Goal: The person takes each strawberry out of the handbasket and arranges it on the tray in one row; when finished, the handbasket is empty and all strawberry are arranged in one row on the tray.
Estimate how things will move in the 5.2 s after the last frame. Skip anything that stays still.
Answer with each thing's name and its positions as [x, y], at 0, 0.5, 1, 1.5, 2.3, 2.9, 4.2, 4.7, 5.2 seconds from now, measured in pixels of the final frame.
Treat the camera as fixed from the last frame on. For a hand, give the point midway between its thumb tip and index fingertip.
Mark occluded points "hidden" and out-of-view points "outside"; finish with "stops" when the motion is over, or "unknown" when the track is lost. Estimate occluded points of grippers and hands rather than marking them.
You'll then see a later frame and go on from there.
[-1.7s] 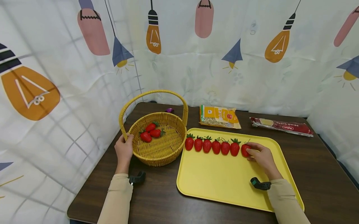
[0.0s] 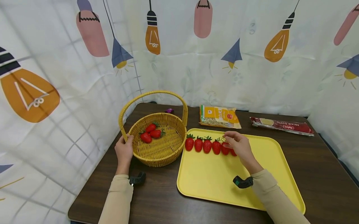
red strawberry: [156, 134] [156, 134] [156, 134] [156, 134] [154, 134] [152, 141] [152, 154] [151, 154] [151, 151]
right hand: [221, 136] [182, 131] [161, 132] [155, 128] [150, 132] [145, 140] [143, 154] [142, 155] [142, 150]

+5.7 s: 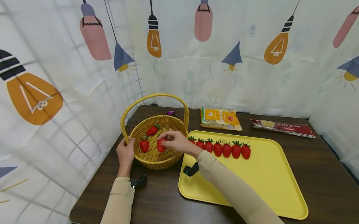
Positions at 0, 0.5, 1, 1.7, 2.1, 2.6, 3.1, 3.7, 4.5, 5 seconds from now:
red strawberry: [161, 145] [181, 141] [206, 141] [240, 143] [257, 142] [265, 144] [260, 150] [257, 152] stops
right hand: [154, 143] [174, 138] [200, 138] [236, 138] [255, 139] [263, 141] [258, 146] [255, 149] [254, 149] [258, 148]

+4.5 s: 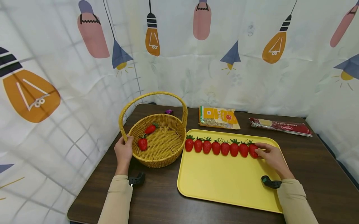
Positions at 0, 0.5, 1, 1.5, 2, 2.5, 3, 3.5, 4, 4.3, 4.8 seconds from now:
red strawberry: [143, 144] [143, 144] [143, 144] [143, 144] [143, 144] [143, 144] [143, 144] [143, 144] [140, 150] [141, 153] [142, 154]
right hand: [252, 148] [256, 146] [243, 139] [201, 127] [162, 134] [146, 137] [139, 140] [138, 142] [133, 149] [133, 152] [132, 155]

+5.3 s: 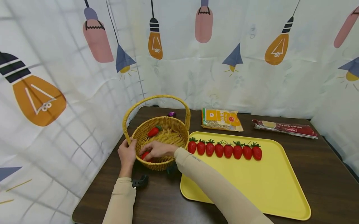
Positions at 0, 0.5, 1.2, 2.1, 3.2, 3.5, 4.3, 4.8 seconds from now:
red strawberry: [146, 156] [155, 150] [177, 143] [220, 147] [268, 147] [275, 149] [269, 155] [267, 154]
right hand: [135, 159] [145, 151] [169, 140] [214, 145] [265, 144] [272, 146] [267, 151] [265, 151]

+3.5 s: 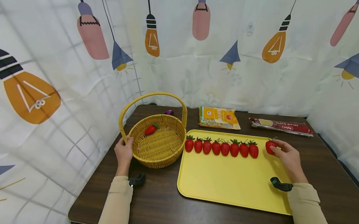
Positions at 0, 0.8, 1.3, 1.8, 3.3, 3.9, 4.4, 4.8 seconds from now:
red strawberry: [271, 147] [266, 153] [264, 152] stops
right hand: [268, 144] [264, 149] [261, 149] [261, 149] [223, 133] [179, 130] [160, 136] [151, 131]

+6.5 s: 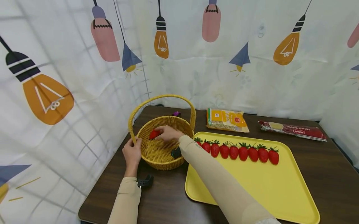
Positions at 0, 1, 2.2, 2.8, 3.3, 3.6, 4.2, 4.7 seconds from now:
red strawberry: [155, 134] [148, 151] [158, 156] [164, 145] [181, 141] [191, 141] [220, 142] [244, 147]
right hand: [148, 135] [141, 149] [146, 156] [154, 146] [172, 141] [183, 139] [213, 140] [238, 145]

